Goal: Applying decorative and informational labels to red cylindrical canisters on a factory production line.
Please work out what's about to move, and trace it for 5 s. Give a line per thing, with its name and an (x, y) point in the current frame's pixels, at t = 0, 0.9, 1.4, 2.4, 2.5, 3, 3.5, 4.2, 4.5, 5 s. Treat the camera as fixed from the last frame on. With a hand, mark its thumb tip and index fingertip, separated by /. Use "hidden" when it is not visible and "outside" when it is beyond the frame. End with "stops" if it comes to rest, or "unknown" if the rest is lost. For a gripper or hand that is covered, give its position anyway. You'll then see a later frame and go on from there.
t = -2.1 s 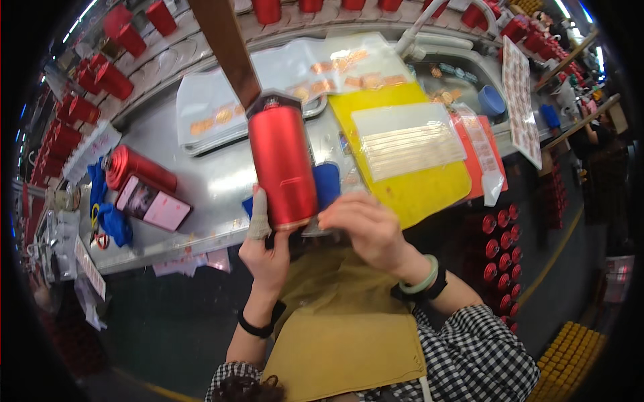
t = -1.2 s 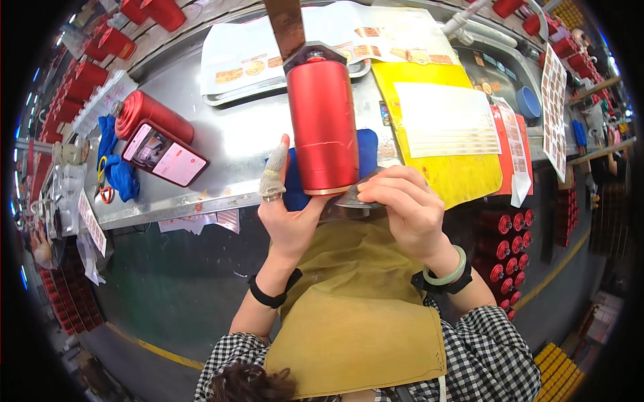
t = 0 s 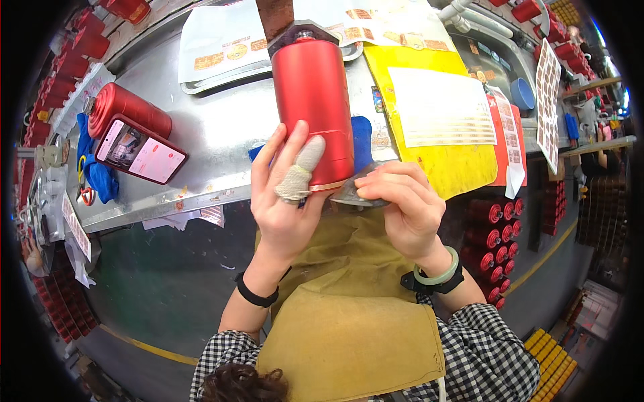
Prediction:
red cylindrical bottle: (313, 111) (310, 108) (308, 110) (309, 112) (312, 111) (310, 113) (308, 115) (307, 117) (306, 116) (298, 122)
small dark gray scraper: (354, 193) (350, 191) (349, 192) (349, 186) (353, 188) (350, 202) (427, 145) (445, 153) (469, 129) hidden
left hand: (324, 176)/(320, 136) (323, 174)/(317, 135) (317, 174)/(305, 132) (304, 180)/(282, 143) (303, 180)/(281, 143) (297, 179)/(280, 142) (323, 184)/(270, 125) (329, 118)/(266, 69) (327, 119)/(268, 71) (316, 125)/(263, 93)
right hand: (378, 194)/(365, 187) (375, 191)/(364, 183) (374, 190)/(364, 182) (377, 187)/(365, 177) (379, 194)/(367, 184) (379, 196)/(363, 192) (428, 155)/(425, 122) (421, 153)/(437, 152) (457, 125)/(460, 129) (525, 107)/(523, 110)

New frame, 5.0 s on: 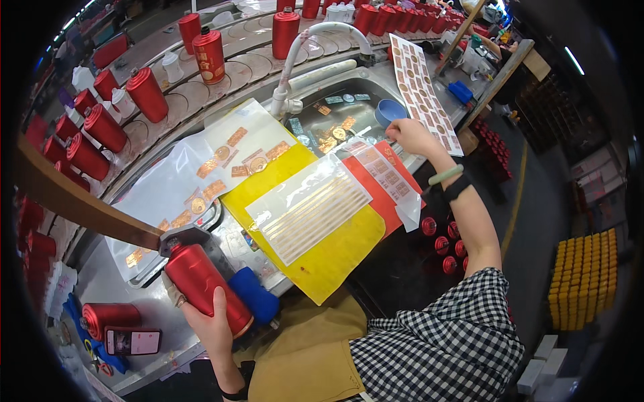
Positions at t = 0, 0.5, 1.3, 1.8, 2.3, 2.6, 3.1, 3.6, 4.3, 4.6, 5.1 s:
red cylindrical bottle: (207, 288) (206, 294) (205, 300) (205, 290) (240, 178) (245, 163) stops
left hand: (216, 290)/(176, 278) (212, 296)/(174, 285) (209, 306)/(171, 298) (207, 296)/(170, 285) (245, 182)/(201, 176) (204, 271)/(203, 257) (191, 300)/(192, 292) (174, 274)/(171, 275) (152, 266)/(152, 272) (152, 281)/(164, 289) (154, 268)/(166, 280)
right hand: (388, 132)/(390, 134) (366, 127)/(369, 127) (374, 125)/(372, 124) (395, 176)/(402, 166) (396, 118)/(397, 114) (372, 104)/(373, 98) (330, 120)/(330, 112) (325, 134)/(327, 127) (330, 146)/(330, 140) (336, 151)/(336, 145) (332, 160)/(332, 155)

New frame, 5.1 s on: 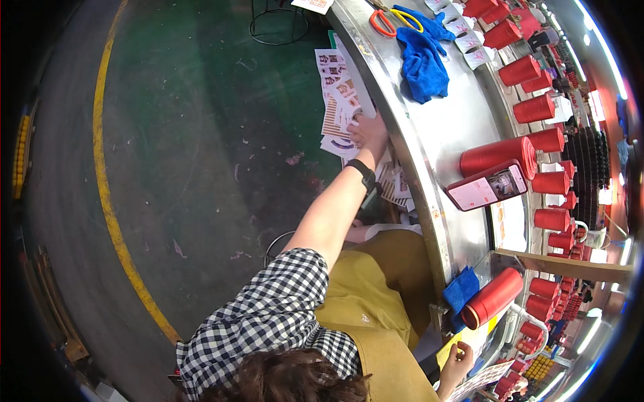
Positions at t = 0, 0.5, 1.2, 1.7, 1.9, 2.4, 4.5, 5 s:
white sheet of gold character decals: hidden hidden (350, 107) (346, 123) (335, 127) (311, 135) (460, 401) outside
left hand: (381, 109)/(358, 116) (381, 110)/(366, 115) (342, 119)/(351, 115) (341, 135)/(339, 131) (326, 145)/(322, 142) (307, 159)/(299, 150) (420, 340)/(455, 303) (430, 273)/(461, 249)
right hand: (456, 346)/(458, 345) (453, 347)/(457, 346) (446, 352)/(448, 351) (448, 349)/(449, 349) (450, 347)/(452, 346) (454, 344)/(456, 341) (422, 391)/(445, 377) outside

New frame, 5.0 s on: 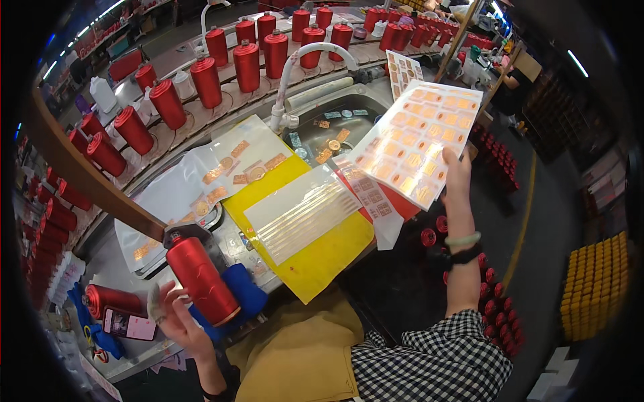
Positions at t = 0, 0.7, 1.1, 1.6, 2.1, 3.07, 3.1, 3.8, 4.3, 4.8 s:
red cylindrical bottle: (201, 279) (202, 292) (204, 292) (203, 296) (205, 307) (210, 331) (210, 329) (208, 290) (209, 277) (217, 275)
small dark gray scraper: hidden hidden hidden hidden hidden hidden hidden (336, 136) (264, 193) (238, 237)
white sheet of gold character decals: (418, 144) (377, 119) (379, 126) (351, 137) (374, 131) stops
gold two-character decal: hidden hidden hidden hidden hidden hidden hidden (308, 144) (247, 210) (213, 255)
left hand: (174, 301)/(159, 282) (189, 330)/(181, 315) (190, 329)/(182, 315) (190, 334)/(184, 318) (192, 338)/(192, 324) (210, 359)/(199, 353) (209, 357)/(198, 351) (198, 318)/(192, 305) (249, 313)/(184, 288) (237, 312)/(193, 286)
right hand: (442, 148)/(446, 136) (384, 116)/(397, 102) (376, 129)/(385, 123) (376, 117)/(380, 96) (311, 142)/(310, 142) (331, 160)/(331, 158) (328, 159)/(329, 157) (308, 111)/(302, 128) (245, 201)/(237, 191) (219, 249)/(212, 247)

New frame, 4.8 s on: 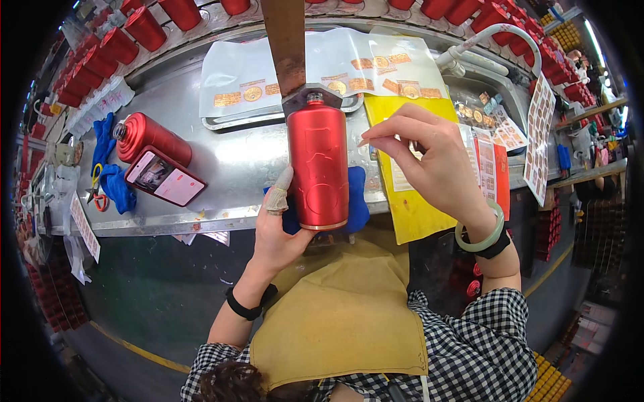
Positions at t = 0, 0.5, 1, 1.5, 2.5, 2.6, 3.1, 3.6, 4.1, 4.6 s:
small dark gray scraper: (420, 147) (371, 136) (361, 127) (361, 128) (369, 163) (367, 164) (367, 165) (367, 164) (366, 164) (372, 171)
gold two-character decal: (368, 147) (331, 163) (323, 153) stops
left hand: (323, 219)/(293, 167) (333, 212)/(283, 132) (324, 168)/(291, 123) (329, 173)/(293, 129) (311, 163)/(290, 128) unknown
right hand: (382, 145)/(374, 138) (335, 138)/(330, 132) (328, 124)/(328, 119) (328, 125)/(328, 120) (336, 157)/(346, 124) (329, 164)/(346, 124) (327, 164)/(345, 125) (327, 166)/(345, 124) (325, 168)/(345, 124) (345, 147)/(345, 124)

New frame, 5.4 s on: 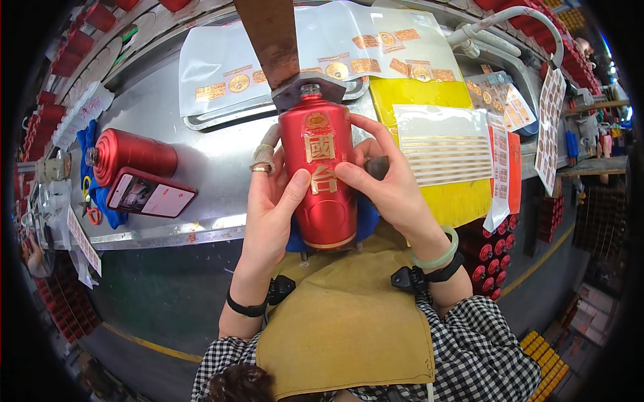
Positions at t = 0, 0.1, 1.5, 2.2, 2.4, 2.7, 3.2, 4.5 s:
small dark gray scraper: (377, 168) (377, 168) (373, 140) (373, 133) (371, 127) (370, 122) (377, 135) hidden
left hand: (305, 169)/(282, 126) (303, 169)/(281, 125) (318, 155)/(289, 119) (328, 165)/(283, 117) (327, 170)/(285, 118) (329, 170)/(282, 118) (301, 142)/(282, 111) (316, 174)/(281, 124)
right hand: (336, 168)/(348, 122) (334, 171)/(349, 121) (322, 139)/(345, 101) (321, 129)/(335, 104) (320, 123)/(338, 96) (314, 121)/(331, 96) (334, 123)/(340, 103) (347, 159)/(361, 108)

